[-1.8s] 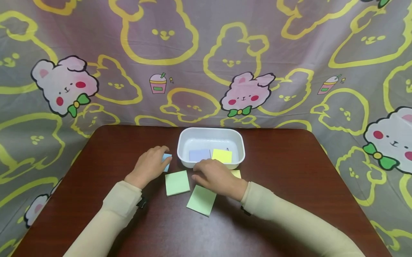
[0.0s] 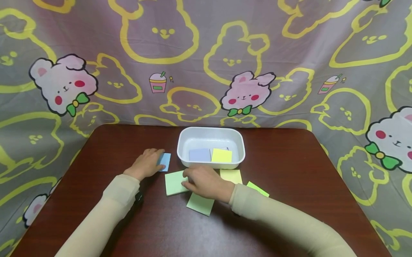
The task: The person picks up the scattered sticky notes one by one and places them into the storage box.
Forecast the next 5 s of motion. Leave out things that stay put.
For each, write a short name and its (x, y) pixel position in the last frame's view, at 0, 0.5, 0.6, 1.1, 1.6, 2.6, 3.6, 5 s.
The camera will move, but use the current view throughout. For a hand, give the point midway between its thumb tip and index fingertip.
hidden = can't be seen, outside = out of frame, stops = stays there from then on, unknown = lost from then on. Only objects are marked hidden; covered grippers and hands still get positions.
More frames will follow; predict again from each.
left hand: (164, 159) (162, 159) (161, 159) (156, 156) (156, 157) (157, 157) (156, 153) (161, 147)
right hand: (183, 182) (183, 180) (183, 180) (182, 180) (181, 178) (180, 175) (178, 174) (174, 170)

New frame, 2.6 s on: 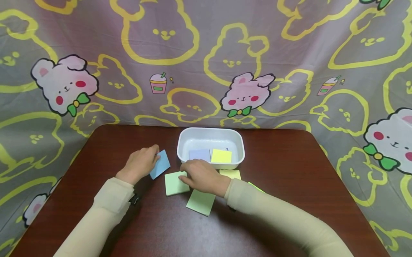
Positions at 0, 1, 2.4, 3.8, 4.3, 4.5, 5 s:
blue sticky note pad: (158, 164) (159, 160) (164, 156) (173, 151) (175, 150) (175, 149) (178, 148)
left hand: (157, 157) (156, 153) (161, 147) (171, 143) (172, 142) (173, 141) (175, 140)
right hand: (180, 175) (178, 174) (174, 170) (176, 164) (177, 162) (177, 161) (179, 159)

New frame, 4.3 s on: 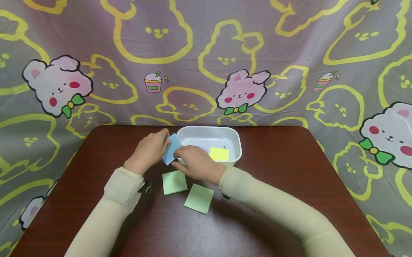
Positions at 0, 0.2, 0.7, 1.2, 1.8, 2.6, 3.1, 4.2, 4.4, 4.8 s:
blue sticky note pad: (171, 149) (171, 149) (174, 147) (176, 146) (179, 143) (184, 142) (187, 143) (192, 145) (194, 146) (197, 149)
left hand: (168, 141) (169, 141) (171, 139) (173, 138) (177, 136) (182, 133) (186, 134) (193, 138) (194, 139) (196, 141)
right hand: (173, 161) (174, 161) (175, 158) (178, 155) (180, 153) (186, 150) (191, 149) (201, 148) (202, 148) (206, 148)

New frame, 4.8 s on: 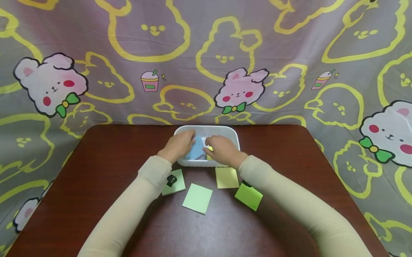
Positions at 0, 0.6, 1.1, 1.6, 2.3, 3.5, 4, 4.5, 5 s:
left hand: (194, 141) (197, 144) (196, 144) (197, 145) (197, 145) (198, 139) (198, 140) (195, 145) (193, 150)

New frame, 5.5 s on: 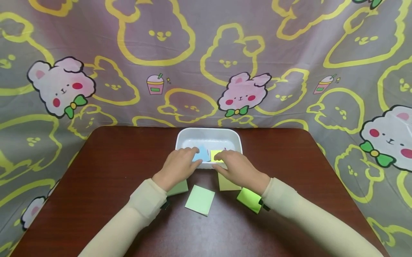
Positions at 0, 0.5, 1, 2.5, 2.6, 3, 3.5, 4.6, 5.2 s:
left hand: (200, 157) (200, 162) (204, 167) (223, 187) (224, 188) (227, 192) stops
right hand: (214, 164) (217, 168) (221, 173) (246, 181) (247, 182) (247, 187) (248, 192) (250, 188) (251, 184)

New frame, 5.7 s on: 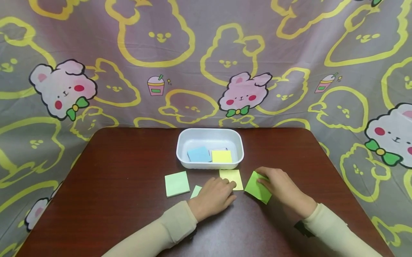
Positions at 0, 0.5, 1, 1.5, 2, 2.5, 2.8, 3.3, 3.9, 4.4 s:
bright lime green sticky note pad: (259, 187) (263, 184) (263, 180) (265, 176) (265, 173) (263, 170) (262, 167) (260, 165) (256, 163) (254, 161)
left hand: (234, 194) (237, 193) (239, 188) (241, 184) (241, 181) (239, 179) (238, 177) (235, 174) (232, 172) (229, 171)
right hand: (257, 178) (261, 174) (262, 171) (263, 167) (263, 164) (261, 161) (261, 159) (258, 156) (255, 153) (251, 152)

